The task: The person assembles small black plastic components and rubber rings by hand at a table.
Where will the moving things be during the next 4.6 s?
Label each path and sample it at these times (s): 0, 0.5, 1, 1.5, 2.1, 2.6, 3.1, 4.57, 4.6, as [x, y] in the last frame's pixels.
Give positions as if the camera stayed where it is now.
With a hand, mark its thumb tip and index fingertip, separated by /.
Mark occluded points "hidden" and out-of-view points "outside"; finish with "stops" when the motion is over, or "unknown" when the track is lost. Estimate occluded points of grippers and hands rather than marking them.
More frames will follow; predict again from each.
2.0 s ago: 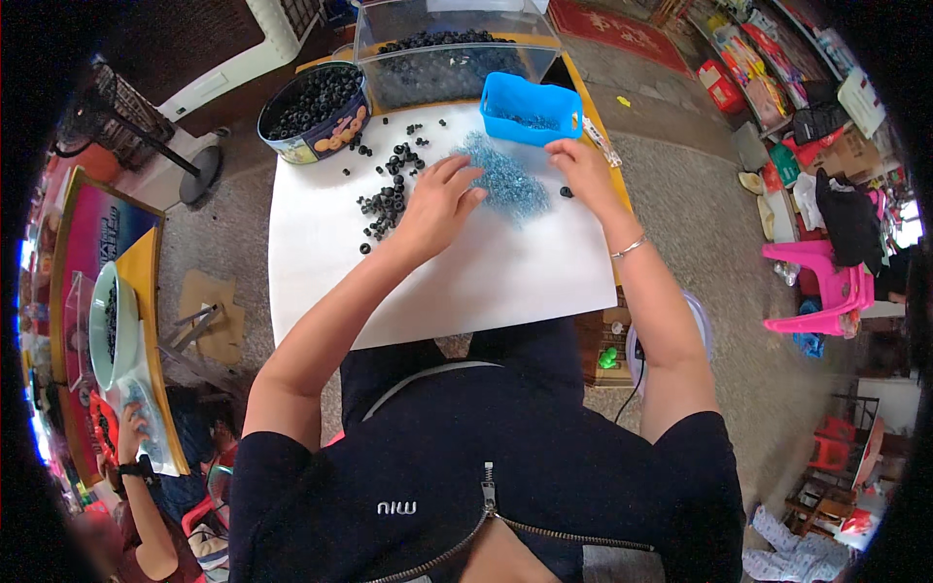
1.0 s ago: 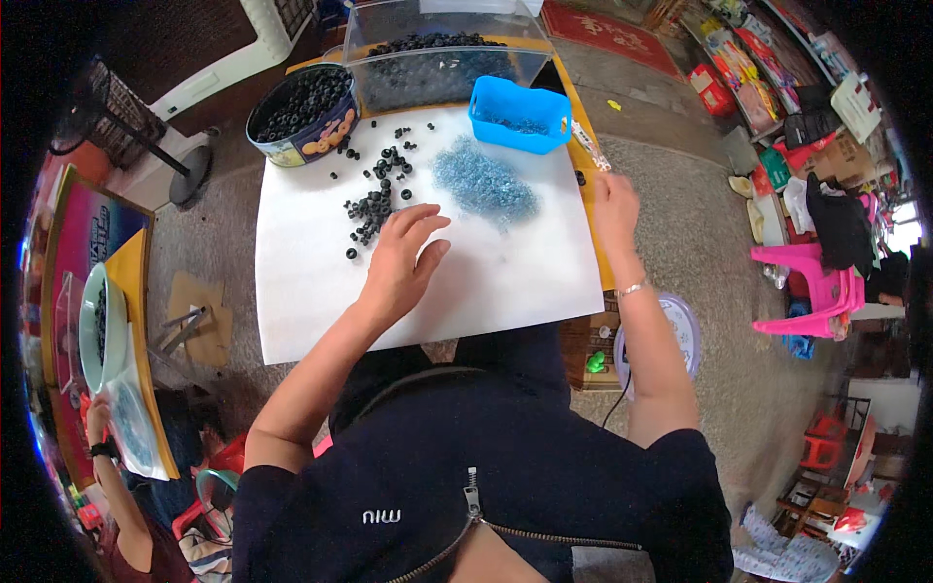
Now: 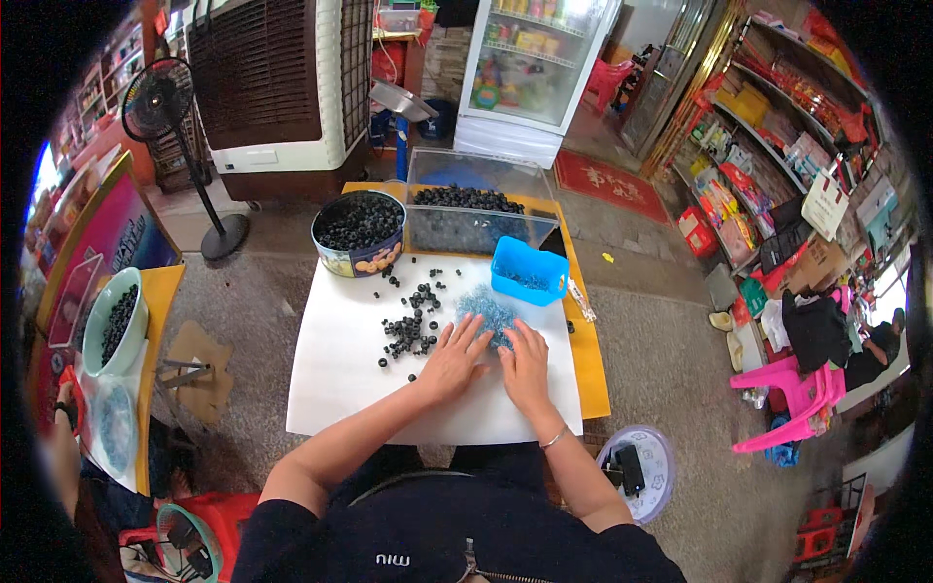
left hand: [482, 369]/[489, 332] [431, 388]/[434, 368] [368, 368]/[370, 356] [379, 291]/[380, 286] [381, 289]/[380, 280] [374, 296]/[375, 290] [327, 234]/[311, 231] [367, 194]/[365, 202] [365, 193]/[365, 201]
right hand: [502, 350]/[507, 330] [475, 375]/[472, 367] [485, 377]/[483, 372] [479, 380]/[476, 374] [474, 391]/[470, 382] [478, 380]/[475, 374] [472, 379]/[468, 375] [376, 194]/[369, 196] [375, 193]/[370, 194]

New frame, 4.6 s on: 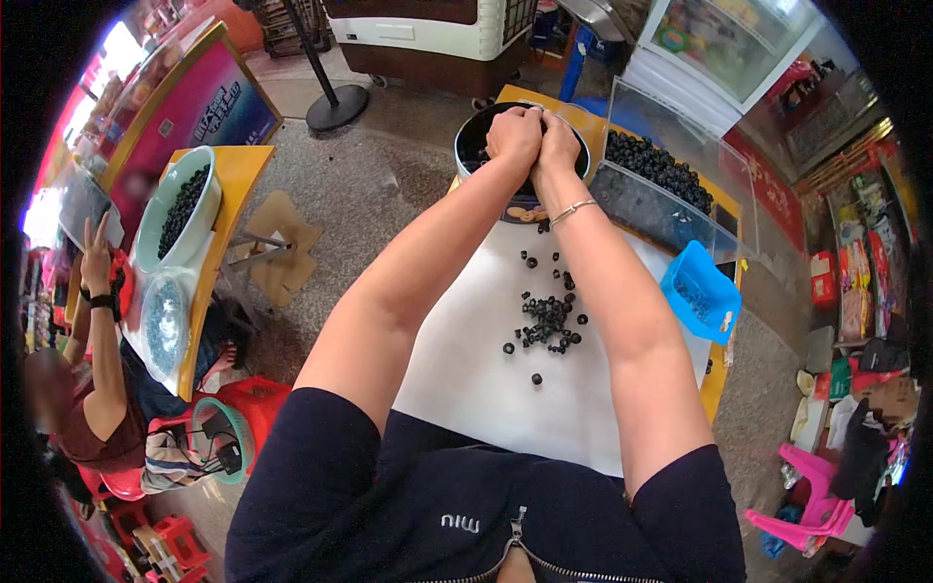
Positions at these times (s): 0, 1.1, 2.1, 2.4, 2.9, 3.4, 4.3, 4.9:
handful of black plastic parts: [534, 141] [569, 267] [570, 290] [567, 294] [551, 291] [551, 291] [551, 291] hidden
handful of black plastic parts: hidden hidden hidden hidden hidden [526, 161] [550, 147] [570, 245]
left hand: [536, 109]/[530, 116] [558, 224]/[563, 222] [557, 256]/[561, 237] [546, 250]/[551, 232] [521, 244]/[522, 229] [522, 144]/[516, 140] [543, 117]/[550, 116] [572, 220]/[575, 219]
right hand: [547, 111]/[537, 109] [584, 231]/[574, 222] [583, 238]/[577, 219] [576, 238]/[565, 222] [590, 233]/[579, 224] [536, 147]/[540, 143] [565, 117]/[555, 121] [587, 223]/[575, 224]

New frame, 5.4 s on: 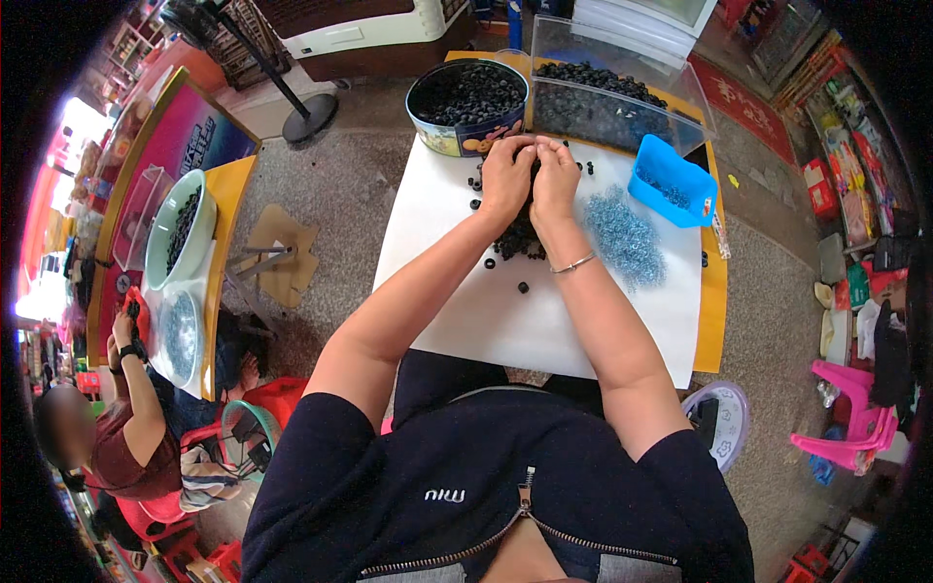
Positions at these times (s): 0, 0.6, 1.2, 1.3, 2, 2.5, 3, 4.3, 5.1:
black plastic ring: [523, 287] [523, 287] [523, 287] [523, 287] [523, 287] [523, 287] [523, 287] [514, 282] [532, 309]
small pale blue ring: hidden hidden hidden hidden hidden hidden hidden [632, 302] [549, 312]
left hand: [530, 147]/[529, 141] [532, 163]/[530, 149] [497, 156]/[500, 146] [485, 157]/[489, 149] [462, 166]/[467, 159] [491, 261]/[492, 250] [516, 302]/[525, 288] [510, 283]/[511, 269] [523, 303]/[538, 295]
right hand: [543, 143]/[534, 139] [545, 146]/[537, 139] [566, 139]/[562, 132] [560, 144]/[556, 136] [566, 146]/[557, 136] [631, 299]/[620, 292] [636, 311]/[643, 302] [632, 309]/[636, 307] [558, 318]/[558, 311]

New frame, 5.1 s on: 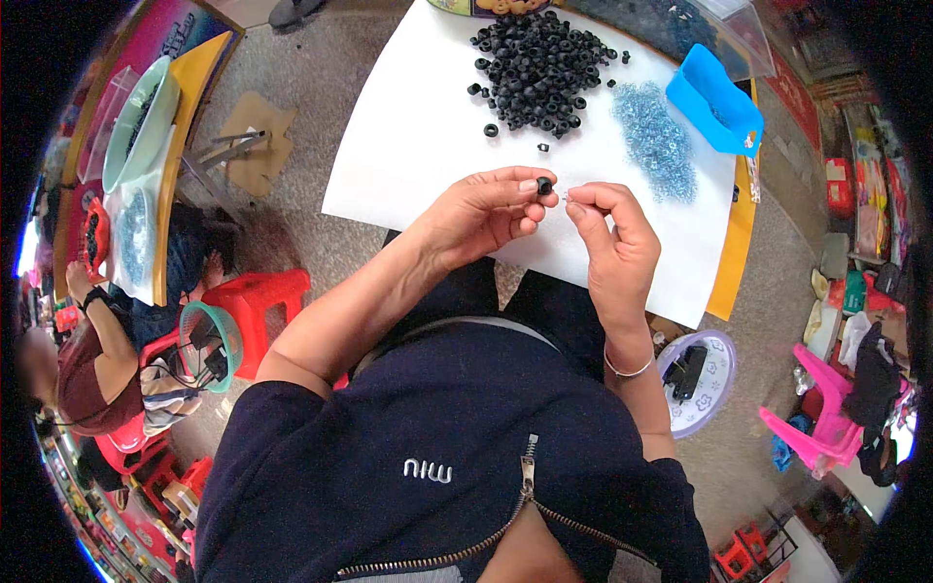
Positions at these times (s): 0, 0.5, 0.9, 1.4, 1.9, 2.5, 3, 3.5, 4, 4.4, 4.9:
black plastic ring: [544, 187] [545, 214] [518, 171] [519, 168] [532, 182] [532, 196] [532, 193] [533, 189] hidden hidden hidden
small black plastic insert: [544, 147] [544, 147] [544, 147] [545, 169] [542, 185] [540, 197] hidden hidden hidden hidden hidden
small pale blue ring: [564, 197] [552, 215] hidden hidden hidden hidden hidden hidden hidden hidden hidden
left hand: [530, 182]/[548, 177] [539, 214]/[553, 211] [513, 171]/[531, 167] [514, 166]/[529, 162] [526, 178]/[540, 177] [531, 191]/[546, 191] [531, 211]/[545, 220] [533, 183]/[552, 187] [537, 180]/[555, 180] [516, 164]/[538, 161] [516, 166]/[540, 164]
right hand: [574, 206]/[575, 197] [556, 220]/[563, 210] [555, 162]/[561, 150] [554, 173]/[552, 164] [550, 191]/[552, 179] [543, 208]/[550, 195] [534, 225]/[544, 219] [542, 206]/[552, 187] [557, 182]/[558, 161] outside [583, 110]/[583, 101]

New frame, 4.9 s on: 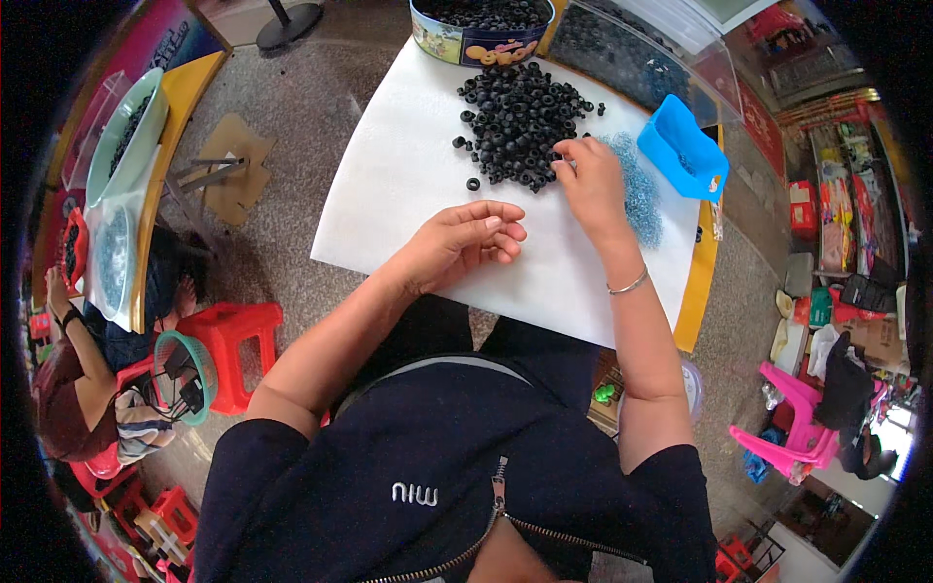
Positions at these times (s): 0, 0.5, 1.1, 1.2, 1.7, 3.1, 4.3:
black plastic ring: [558, 157] [541, 210] [521, 229] [514, 222] [519, 229] hidden [522, 227]
left hand: [497, 219]/[518, 216] [517, 204]/[533, 205] [511, 220]/[523, 218] stops
right hand: [559, 162]/[560, 153] [547, 216]/[542, 200] [545, 244]/[548, 240] [578, 251]/[580, 248] [620, 251]/[627, 248] [606, 265]/[612, 255] [599, 249]/[603, 241]

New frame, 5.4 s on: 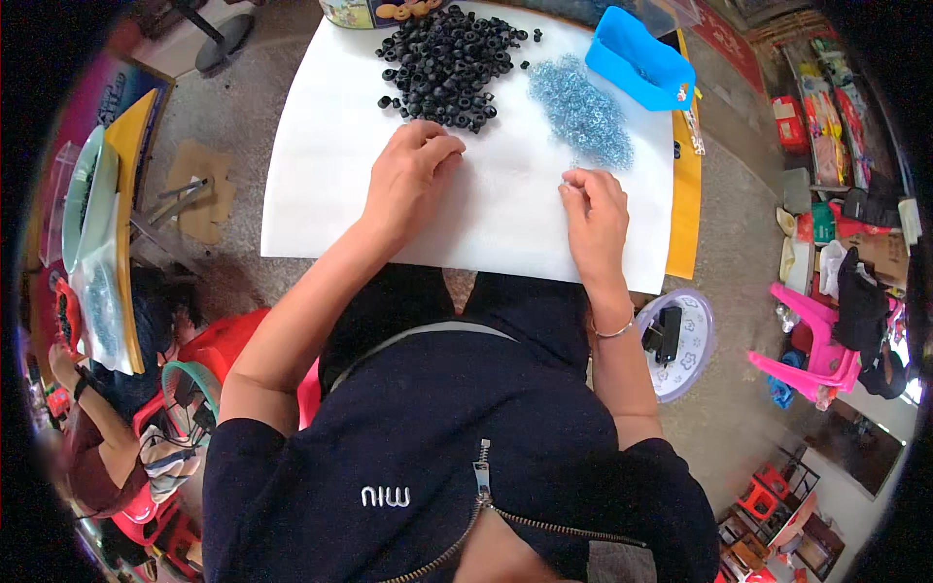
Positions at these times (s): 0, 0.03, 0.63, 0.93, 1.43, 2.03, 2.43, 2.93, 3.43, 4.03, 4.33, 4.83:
black plastic ring: hidden hidden [453, 150] [453, 150] [453, 150] [453, 150] [453, 150] [453, 150] [453, 150] [463, 156] [467, 158] [504, 182]
small pale blue ring: hidden hidden [527, 190] [529, 194] [530, 189] [531, 183] [535, 174] [532, 171] [532, 171] [532, 171] [532, 173] [512, 177]
left hand: [455, 156]/[459, 143] [452, 154]/[457, 140] [515, 188]/[513, 180] [519, 188]/[522, 187] [524, 193]/[525, 185] [522, 183]/[523, 179] [527, 168]/[525, 165] [519, 179]/[534, 160] [438, 158]/[443, 145] [453, 153]/[454, 143] [462, 164]/[463, 156] [489, 176]/[503, 176]
right hand: [569, 191]/[571, 177] [567, 190]/[570, 178] [530, 193]/[536, 180] [534, 199]/[537, 183] [533, 187]/[539, 194] [539, 190]/[540, 191] [553, 191]/[556, 184] [560, 197]/[570, 184] [560, 195]/[570, 179] [560, 189]/[561, 177] [541, 178]/[539, 168] [524, 177]/[514, 169]

